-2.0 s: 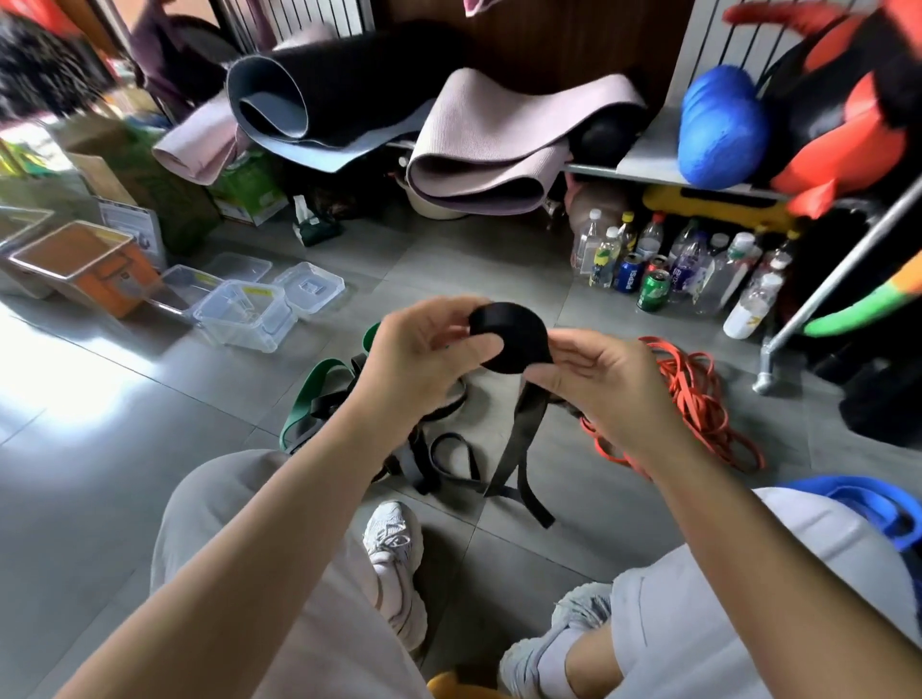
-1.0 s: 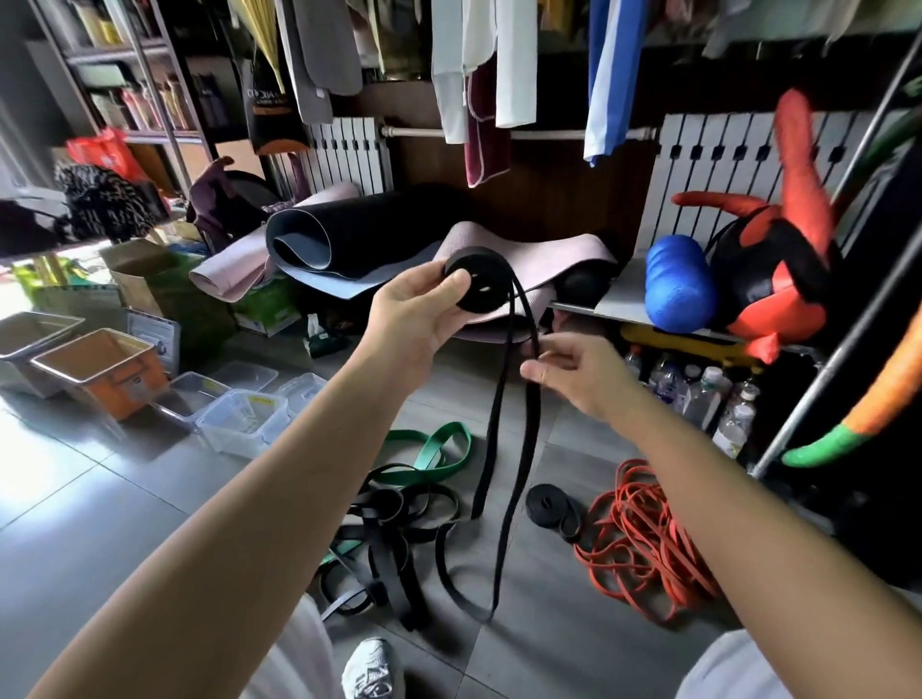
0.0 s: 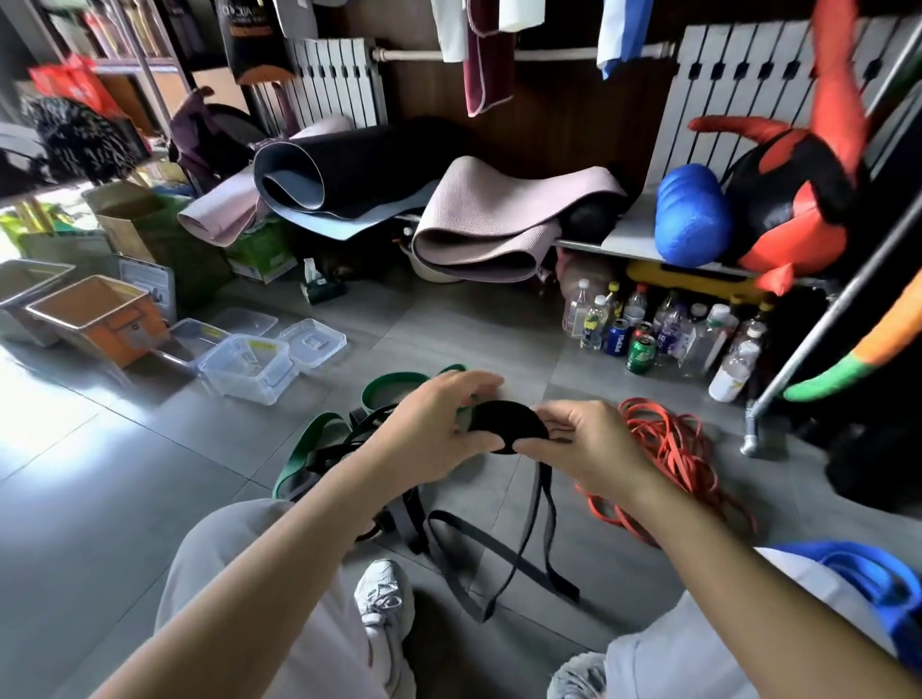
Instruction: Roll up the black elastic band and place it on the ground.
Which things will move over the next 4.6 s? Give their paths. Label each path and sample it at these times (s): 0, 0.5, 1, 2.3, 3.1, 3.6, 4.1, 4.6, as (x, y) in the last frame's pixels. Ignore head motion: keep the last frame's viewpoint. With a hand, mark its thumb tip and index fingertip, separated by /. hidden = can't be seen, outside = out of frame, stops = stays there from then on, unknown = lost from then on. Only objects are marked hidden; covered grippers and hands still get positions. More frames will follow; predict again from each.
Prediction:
black elastic band: (507, 425) (503, 420) (506, 451) (509, 419) (505, 449) (504, 426) (506, 448) (509, 432)
left hand: (497, 435)/(504, 381) (493, 432)/(494, 397) (504, 450)/(517, 426) (493, 429)/(498, 394) (498, 451)/(508, 414) (490, 439)/(484, 406) (506, 455)/(515, 408) (496, 439)/(492, 405)
right hand: (511, 445)/(507, 420) (514, 462)/(509, 415) (508, 465)/(500, 446) (528, 461)/(524, 423) (515, 462)/(509, 429) (514, 456)/(519, 414) (520, 470)/(519, 435) (532, 471)/(532, 431)

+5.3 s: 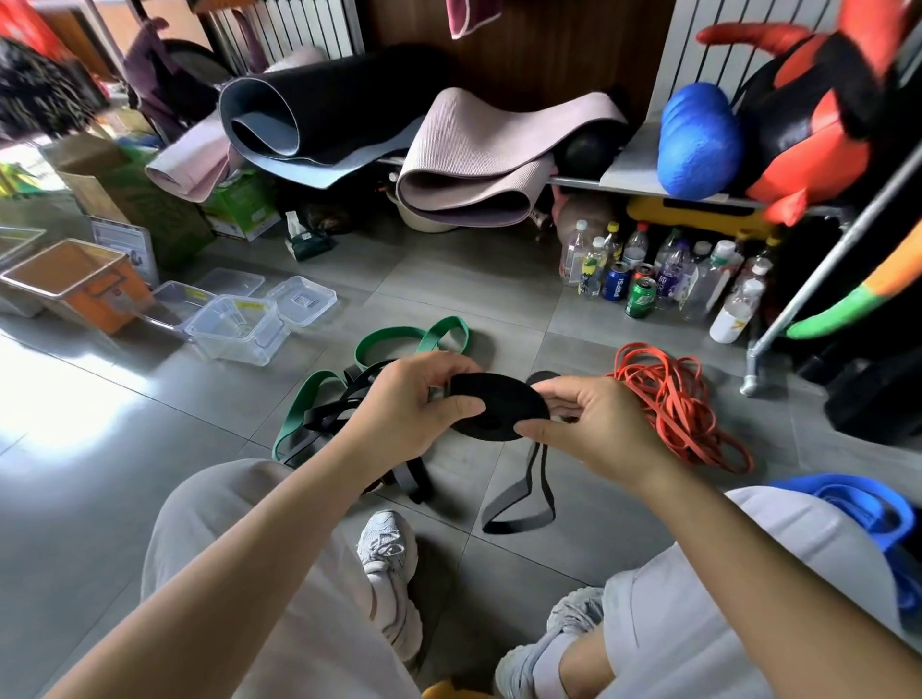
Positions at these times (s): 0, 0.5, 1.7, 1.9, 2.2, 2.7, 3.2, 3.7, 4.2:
left hand: (474, 404)/(486, 380) (485, 404)/(507, 375) (484, 402)/(496, 369) (478, 401)/(484, 364) (479, 406)/(485, 365) (464, 391)/(472, 361) (477, 389)/(468, 317) (481, 387)/(502, 332) (486, 394)/(473, 350)
right hand: (517, 426)/(509, 399) (512, 424)/(500, 400) (519, 424)/(510, 388) (529, 416)/(528, 373) (525, 420)/(522, 384) (534, 425)/(529, 381) (531, 416)/(531, 383) (534, 416)/(530, 370) (540, 398)/(533, 361)

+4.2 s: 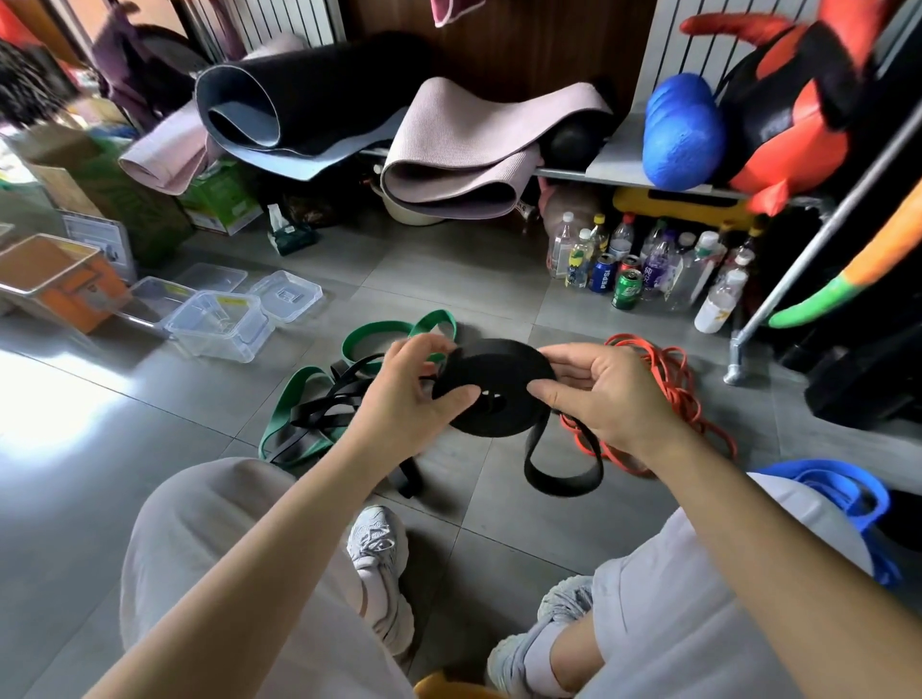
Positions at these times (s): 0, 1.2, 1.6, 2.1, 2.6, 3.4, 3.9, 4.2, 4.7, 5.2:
black elastic band: (494, 386) (489, 343) (484, 335) (515, 305) (519, 398) (523, 427) stops
wide black elastic band: (406, 477) (406, 477) (406, 477) (406, 477) (406, 477) (406, 477) (406, 477) (406, 477) (385, 369) (296, 266)
left hand: (474, 387)/(460, 342) (456, 342)/(458, 320) (451, 330)/(453, 314) (493, 288)/(488, 278) (495, 377)/(485, 378) (506, 425)/(501, 421) (503, 425)/(497, 426) (462, 424)/(461, 421) (392, 403)/(391, 406) (338, 283)/(328, 275)
right hand: (527, 390)/(521, 353) (527, 362)/(532, 344) (525, 349)/(529, 329) (513, 287)/(536, 281) (520, 387)/(526, 396) (525, 410)/(534, 434) (532, 414)/(541, 424) (493, 420)/(495, 420) (454, 404)/(455, 402) (392, 327)/(396, 301)

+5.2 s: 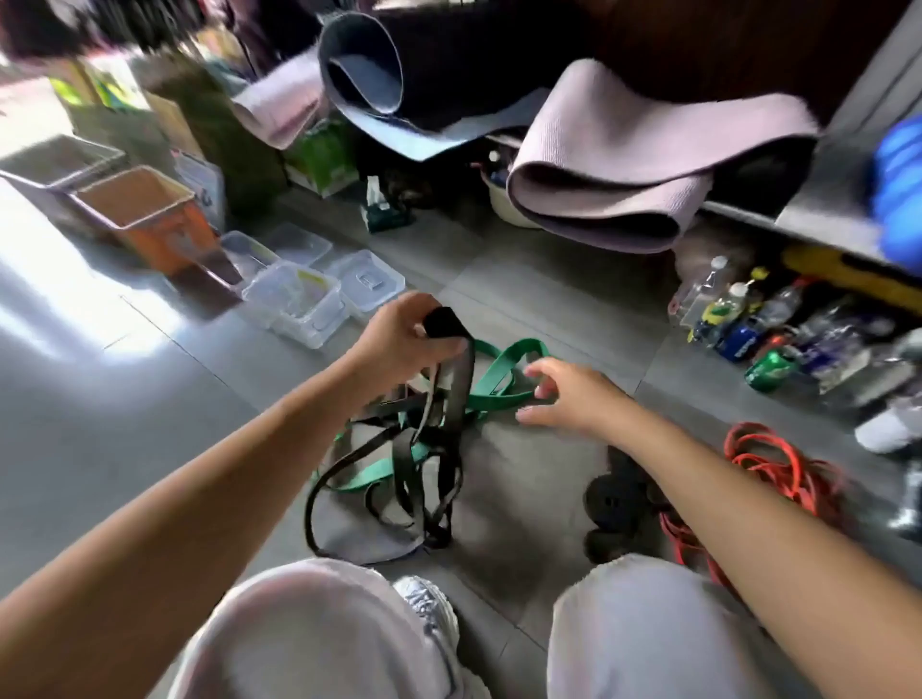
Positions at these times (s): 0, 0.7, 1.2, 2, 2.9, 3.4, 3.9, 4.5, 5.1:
wide black elastic band: (449, 396) (391, 368) (581, 399) (641, 563) (551, 636) (558, 645) (564, 653) (533, 632) (533, 665)
thin black elastic band: (377, 468) (377, 468) (377, 468) (377, 468) (442, 489) (441, 492) (443, 489) (452, 436) (437, 380)
left hand: (460, 344)/(448, 328) (425, 45)/(384, 4) (427, 337)/(416, 309) (472, 475)/(452, 473) (481, 552)/(474, 530) (485, 536)/(474, 541) (478, 535)/(474, 543) (447, 378)/(466, 404) (402, 278)/(419, 290)
right hand: (513, 411)/(520, 369) (363, 446)/(404, 357) (554, 334)/(572, 390) (583, 612)/(626, 604) outside/(543, 674) unknown

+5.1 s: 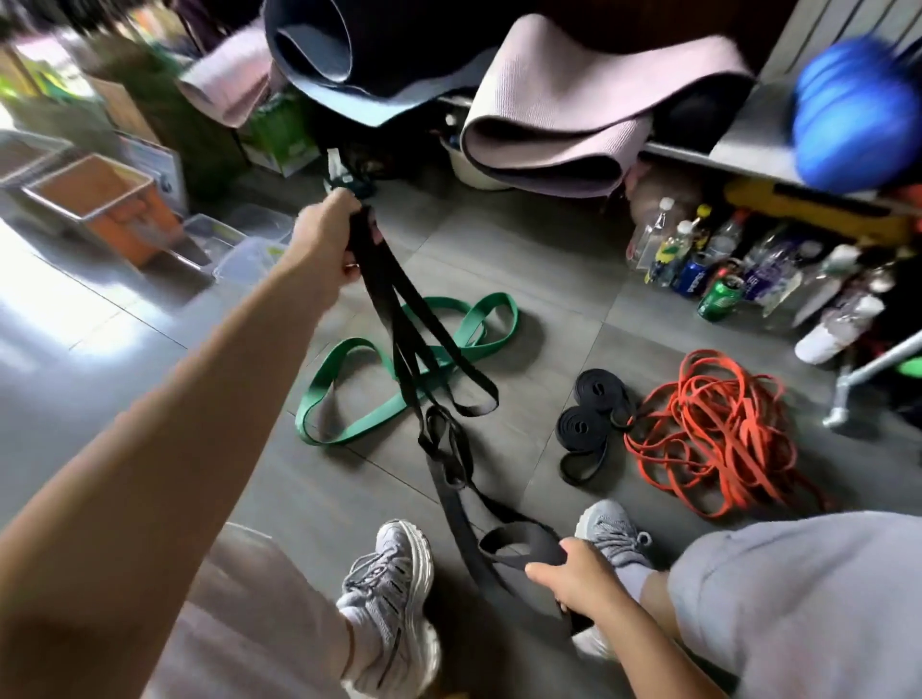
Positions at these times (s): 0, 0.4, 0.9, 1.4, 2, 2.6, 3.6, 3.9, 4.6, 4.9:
wide black elastic band: (507, 548) (519, 576) (515, 533) (550, 516) (562, 531) (598, 492) (608, 511) (620, 497) (606, 480) (630, 445)
thin black elastic band: (401, 310) (348, 267) (363, 436) stops
left hand: (356, 212)/(371, 219) (324, 132)/(339, 138) (420, 426)/(416, 413) (492, 427)/(510, 425) (552, 466)/(611, 426) (594, 499)/(607, 446) (588, 537)/(597, 489) (622, 524)/(609, 474) (593, 493)/(599, 449) (620, 475)/(605, 414)
right hand: (529, 568)/(547, 564) (542, 595)/(562, 594) (525, 555)/(533, 542) (561, 594)/(556, 554) (627, 529)/(633, 438) (583, 530)/(584, 475) (627, 540)/(612, 499) (611, 571)/(602, 484) (601, 519)/(597, 478) (624, 515)/(630, 437)

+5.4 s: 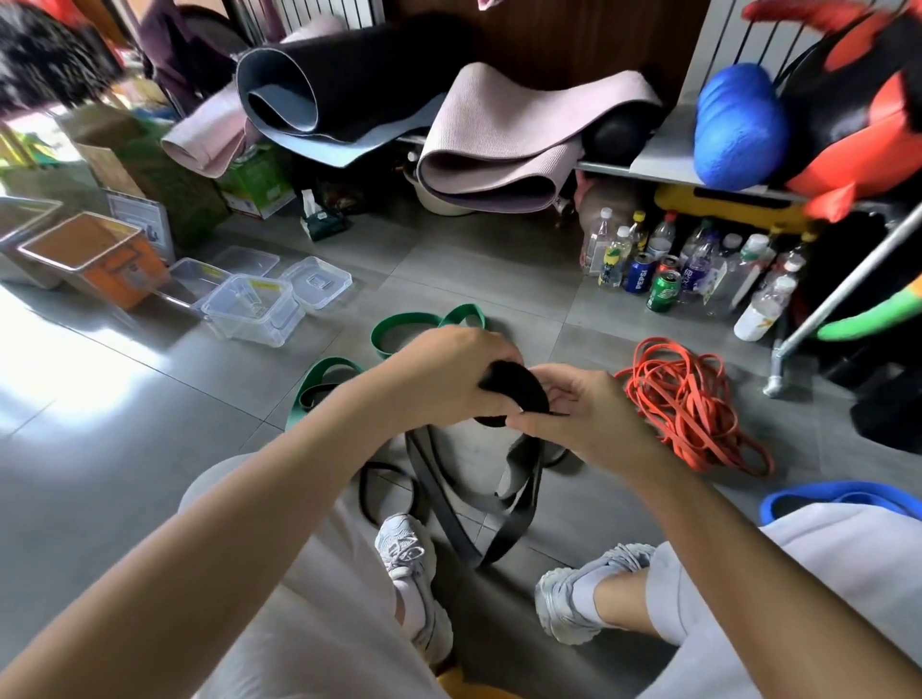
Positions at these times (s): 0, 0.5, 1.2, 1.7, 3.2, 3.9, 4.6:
wide black elastic band: (514, 392) (476, 219) (442, 71) (497, 274) (608, 366) (619, 388) (601, 330)
left hand: (524, 399)/(529, 364) (461, 216)/(469, 176) (418, 44)/(415, 4) (492, 276)/(505, 237) (608, 376)/(615, 350) (603, 401)/(628, 355) (592, 349)/(590, 316)
right hand: (507, 423)/(507, 383) (519, 330)/(525, 309) (534, 196)/(533, 200) (509, 335)/(510, 292) (612, 391)/(610, 364) (612, 409)/(613, 386) (609, 370)/(614, 328)

